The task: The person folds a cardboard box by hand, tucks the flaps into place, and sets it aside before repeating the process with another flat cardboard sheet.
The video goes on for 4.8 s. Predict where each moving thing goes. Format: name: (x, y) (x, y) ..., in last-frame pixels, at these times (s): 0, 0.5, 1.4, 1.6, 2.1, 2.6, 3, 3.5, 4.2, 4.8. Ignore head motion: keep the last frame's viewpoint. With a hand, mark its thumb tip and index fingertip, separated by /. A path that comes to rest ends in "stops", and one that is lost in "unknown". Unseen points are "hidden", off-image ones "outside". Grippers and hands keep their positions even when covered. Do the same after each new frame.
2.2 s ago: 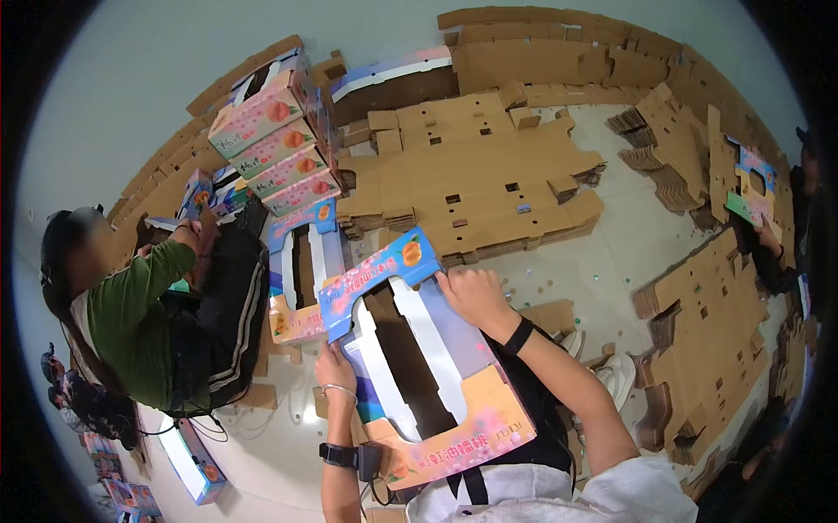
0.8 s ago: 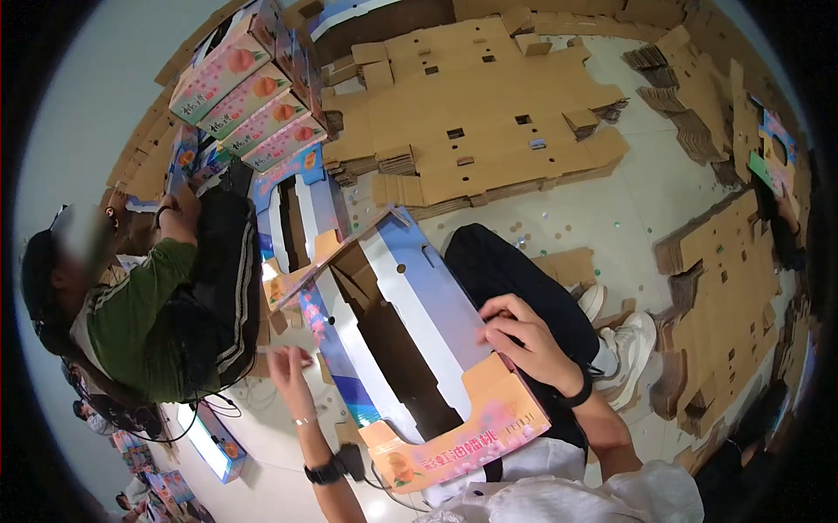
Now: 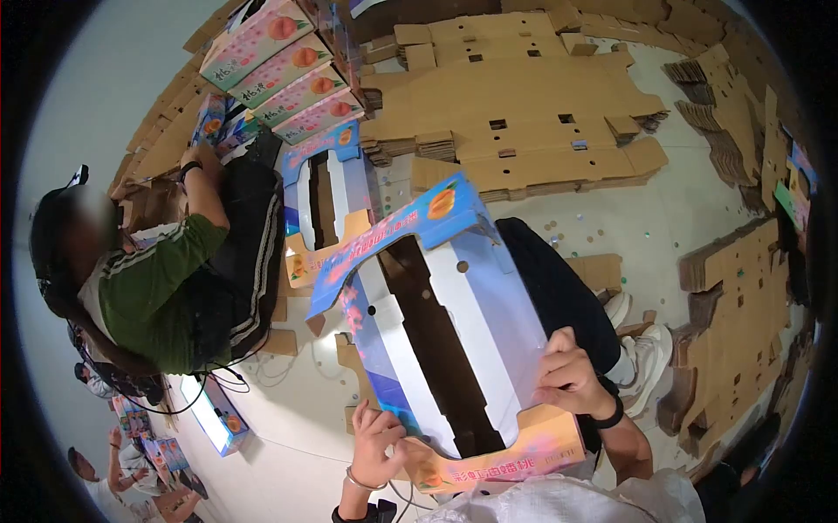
peach-print cardboard box: (439, 340) (465, 337) (479, 335) (481, 341) (482, 320) (494, 176) (522, 78) (528, 95) (539, 91) (532, 89)
left hand: (403, 444)/(399, 442) (413, 451)/(403, 447) (444, 386)/(451, 357) (417, 378)/(402, 357) (361, 438)/(320, 395) (183, 242)/(154, 139) (362, 321)/(368, 308) (430, 326)/(437, 319) (487, 169)/(486, 139) (448, 165)/(437, 135)
right hand: (528, 395)/(543, 389) (553, 389)/(577, 381) (497, 361)/(510, 351) (537, 343)/(558, 334) (632, 316)/(630, 289) (690, 244)/(685, 233) (545, 162)/(545, 165) (518, 183)/(520, 201) (623, 161)/(636, 139) (613, 145)/(615, 127)

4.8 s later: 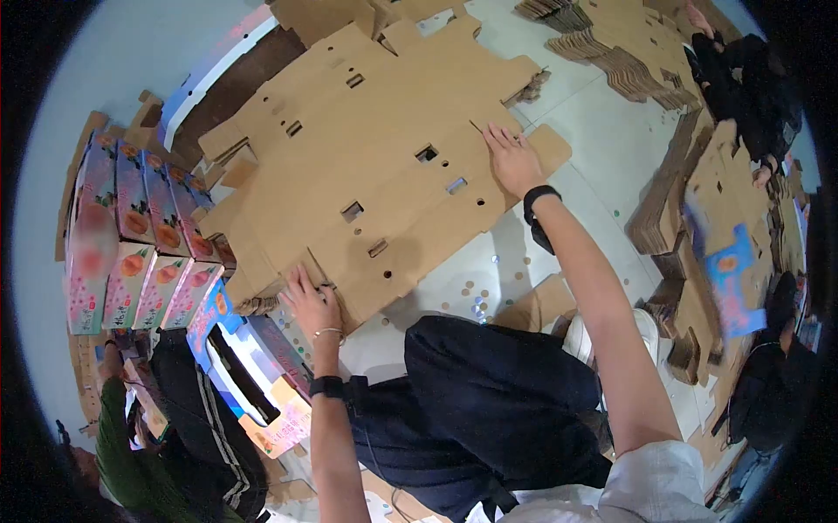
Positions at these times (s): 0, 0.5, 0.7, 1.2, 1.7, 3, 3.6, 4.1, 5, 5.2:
peach-print cardboard box: (367, 150) (345, 160) stops
peach-print cardboard box: (249, 375) (249, 375) (247, 374) (247, 365) (374, 491) (411, 444) (402, 469) (404, 488) (401, 467) (399, 473)
left hand: (324, 291)/(296, 266) (340, 345)/(304, 329) (319, 404)/(278, 398) (272, 416)/(268, 417) outside (325, 487)/(318, 481) (329, 508)/(327, 502) (299, 516)/(305, 512) outside outside
right hand: (497, 155)/(489, 130) (473, 210)/(472, 178) (452, 356)/(435, 326) (443, 435)/(433, 419) (442, 414)/(428, 399) (373, 427)/(378, 404) outside/(459, 522) (504, 517)/(514, 508) outside/(395, 509) outside/(400, 512)

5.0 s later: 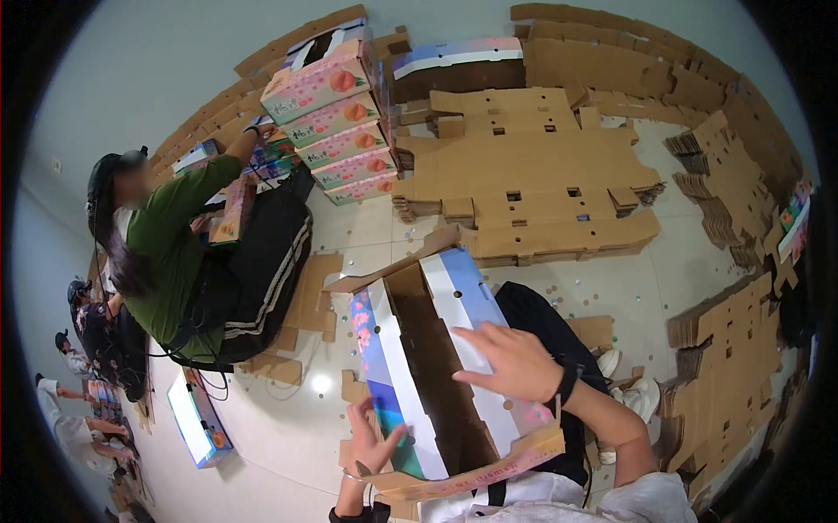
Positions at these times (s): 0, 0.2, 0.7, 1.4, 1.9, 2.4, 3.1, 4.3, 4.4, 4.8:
peach-print cardboard box: (439, 366) (440, 363) (451, 361) (492, 204) (536, 169) (536, 167) (540, 166) (533, 164) stops
left hand: (403, 428)/(371, 398) (450, 431)/(435, 396) (344, 474)/(338, 456) (146, 325)/(148, 274) (411, 425)/(421, 417) (442, 414)/(449, 410) (462, 417)/(467, 412) (456, 382)/(466, 374) (451, 351)/(462, 342) (338, 133)/(329, 111)
right hand: (464, 369)/(463, 341) (450, 392)/(446, 365) (578, 324)/(565, 300) (644, 279)/(637, 269) (549, 229)/(552, 231) (541, 236)/(533, 248) (613, 181)/(617, 164) (588, 237)/(590, 220) (562, 246)/(565, 227) (501, 236)/(512, 217)

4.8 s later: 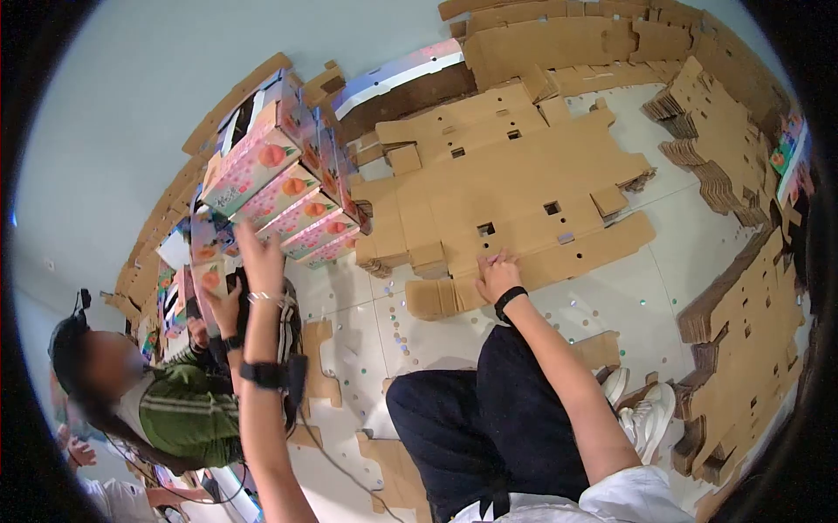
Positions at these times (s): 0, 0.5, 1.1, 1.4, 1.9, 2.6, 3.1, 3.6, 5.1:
peach-print cardboard box: (251, 146) (262, 135) (286, 270) (441, 429) (448, 437) (443, 431) (438, 433) (426, 446) (441, 448)
left hand: (271, 236)/(254, 215) (256, 144)/(242, 139) (283, 345)/(281, 350) (469, 505)/(461, 499) (374, 459)/(348, 426) (363, 408)/(356, 399) (377, 417)/(360, 409) (418, 464)/(378, 435) (364, 493)/(384, 501)
right hand: (480, 279)/(488, 255) (483, 276)/(492, 255) (487, 284)/(486, 261) (476, 307)/(479, 285) (475, 384)/(483, 319) (479, 384)/(480, 347) (471, 386)/(472, 369) (483, 447)/(474, 411) (525, 445)/(523, 466)

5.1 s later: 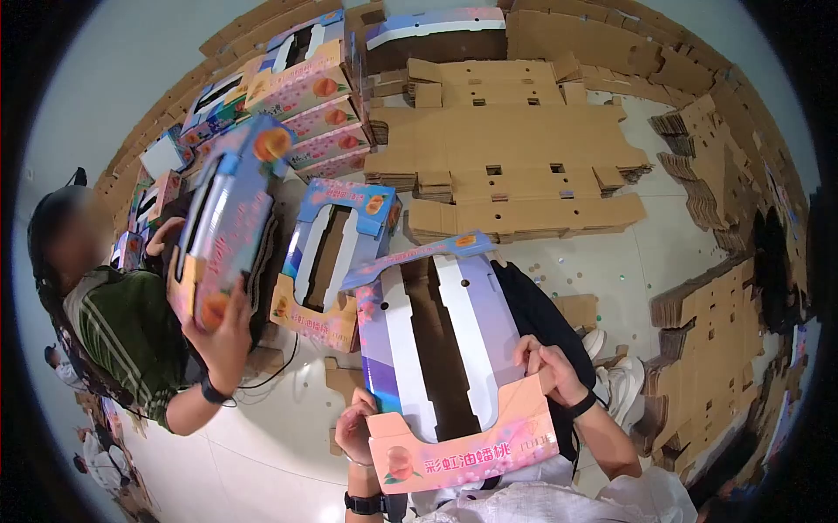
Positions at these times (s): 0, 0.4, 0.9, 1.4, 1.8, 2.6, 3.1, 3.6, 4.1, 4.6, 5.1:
peach-print cardboard box: (445, 360) (444, 362) (451, 360) (460, 360) (467, 349) (501, 287) (513, 104) (521, 138) (522, 140) (518, 145) (512, 138)
peach-print cardboard box: (227, 222) (227, 222) (227, 222) (227, 222) (227, 222) (227, 222) (227, 222) (227, 222) (227, 222) (227, 222) (331, 213)
left hand: (350, 411)/(370, 424) (384, 420)/(377, 428) (381, 395)/(372, 414) (436, 392)/(431, 384) (368, 379)/(353, 379) (286, 388)/(287, 389) (286, 230)/(257, 154) (485, 233)/(496, 207) (452, 256)/(462, 219) (450, 256)/(461, 218) (399, 262)/(399, 225)
right hand: (540, 354)/(532, 382) (481, 379)/(470, 370) (467, 390)/(485, 382) (489, 404)/(500, 389) (542, 335)/(571, 332) (650, 334)/(648, 317) (573, 202)/(579, 196) (514, 223)/(512, 229) (605, 202)/(614, 182) (597, 202)/(601, 192) (530, 255)/(542, 228)

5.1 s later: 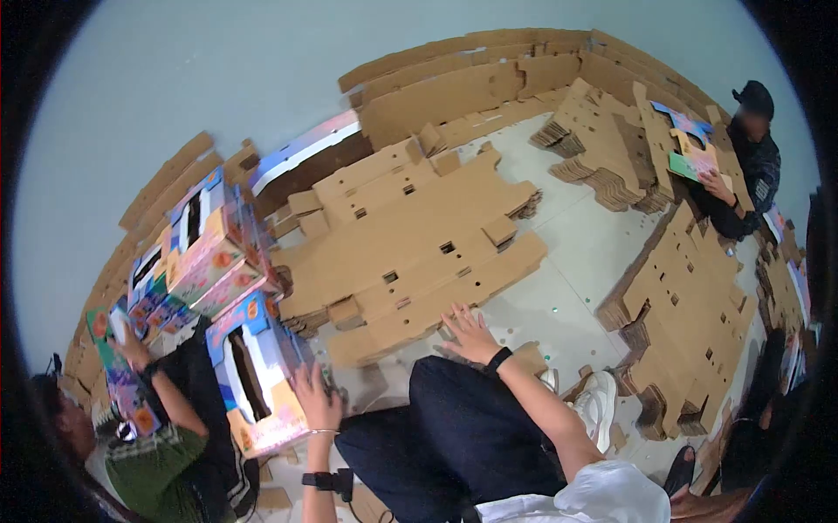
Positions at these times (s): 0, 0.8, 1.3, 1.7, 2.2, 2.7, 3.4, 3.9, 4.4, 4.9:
peach-print cardboard box: (258, 375) (262, 397) (411, 429) (425, 427) (426, 435) (424, 434) (417, 449) (411, 460) (412, 457) (423, 443)
left hand: (330, 395)/(316, 366) (277, 463)/(271, 472) (384, 501)/(374, 490) (392, 481)/(356, 455) (357, 435)/(324, 420) (332, 436)/(329, 429) (401, 509)/(398, 506) (375, 512)/(392, 512) (400, 501)/(395, 495) outside
right hand: (444, 343)/(446, 314) (435, 417)/(427, 405) (430, 401)/(427, 354) (433, 364)/(435, 337) (433, 377)/(453, 383) (424, 368)/(423, 354) (479, 464)/(486, 459) (463, 440)/(450, 435) (424, 464)/(434, 450) (542, 378)/(545, 356)

